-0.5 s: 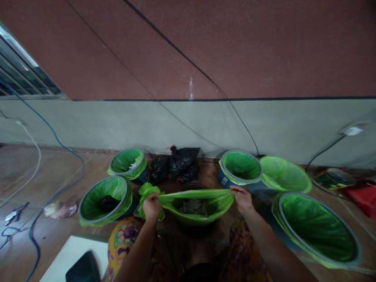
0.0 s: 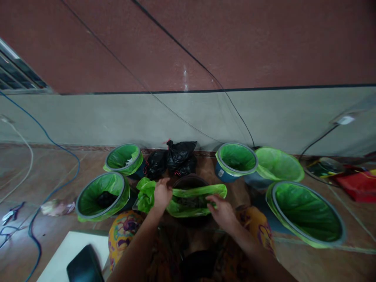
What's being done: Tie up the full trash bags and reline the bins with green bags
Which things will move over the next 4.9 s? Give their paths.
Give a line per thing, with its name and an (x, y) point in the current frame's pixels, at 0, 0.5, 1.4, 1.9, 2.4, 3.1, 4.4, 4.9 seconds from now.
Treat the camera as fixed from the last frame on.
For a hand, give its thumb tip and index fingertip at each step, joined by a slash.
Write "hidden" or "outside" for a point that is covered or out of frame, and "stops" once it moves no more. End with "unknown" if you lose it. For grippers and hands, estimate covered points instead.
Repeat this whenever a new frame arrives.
green drawstring trash bag with rubbish: (194, 201) (194, 199) (191, 202) (190, 208) (190, 209) (190, 200) (193, 204) (193, 203)
left hand: (168, 188)/(170, 180) (184, 193)/(187, 193) (183, 184)/(184, 187) (189, 173)/(190, 175) (189, 179)/(192, 172) unknown
right hand: (211, 204)/(206, 199) (201, 211)/(199, 214) (200, 199)/(197, 203) (194, 184)/(192, 174) (188, 185)/(190, 191) (194, 173)/(195, 175) (195, 184)/(198, 192) (203, 190)/(198, 190)

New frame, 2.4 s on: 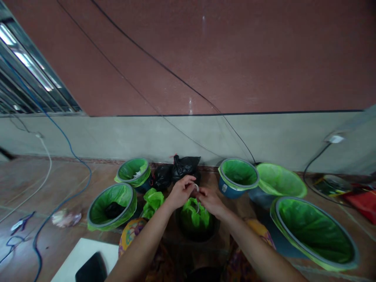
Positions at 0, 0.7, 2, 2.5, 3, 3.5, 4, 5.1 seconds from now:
green drawstring trash bag with rubbish: (195, 214) (195, 206) (198, 213) (197, 212) (197, 211) (201, 215) (199, 214) (199, 210)
right hand: (194, 193)/(195, 199) (198, 182)/(199, 184) (200, 194)/(202, 201) (207, 201)/(202, 200) (207, 205)/(209, 211) (204, 203)/(199, 202) (202, 205)/(199, 206) unknown

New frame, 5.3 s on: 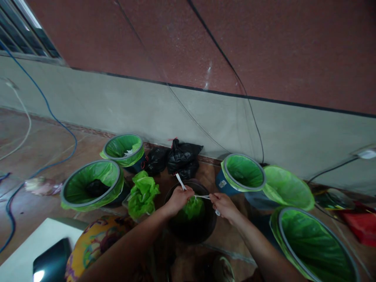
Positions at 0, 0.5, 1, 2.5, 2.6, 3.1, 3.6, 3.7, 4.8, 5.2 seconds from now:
left hand: (195, 192)/(191, 200) (194, 190)/(190, 197) (200, 202)/(201, 208) (196, 204)/(199, 199) (195, 203)/(200, 196) (192, 200)/(195, 201) (194, 201)/(195, 205) (194, 201)/(195, 205) (191, 214)/(191, 215) (193, 192)/(195, 198)
right hand: (208, 194)/(212, 204) (209, 197)/(213, 206) (207, 186)/(201, 190) (200, 201)/(195, 199) (200, 201)/(194, 199) unknown

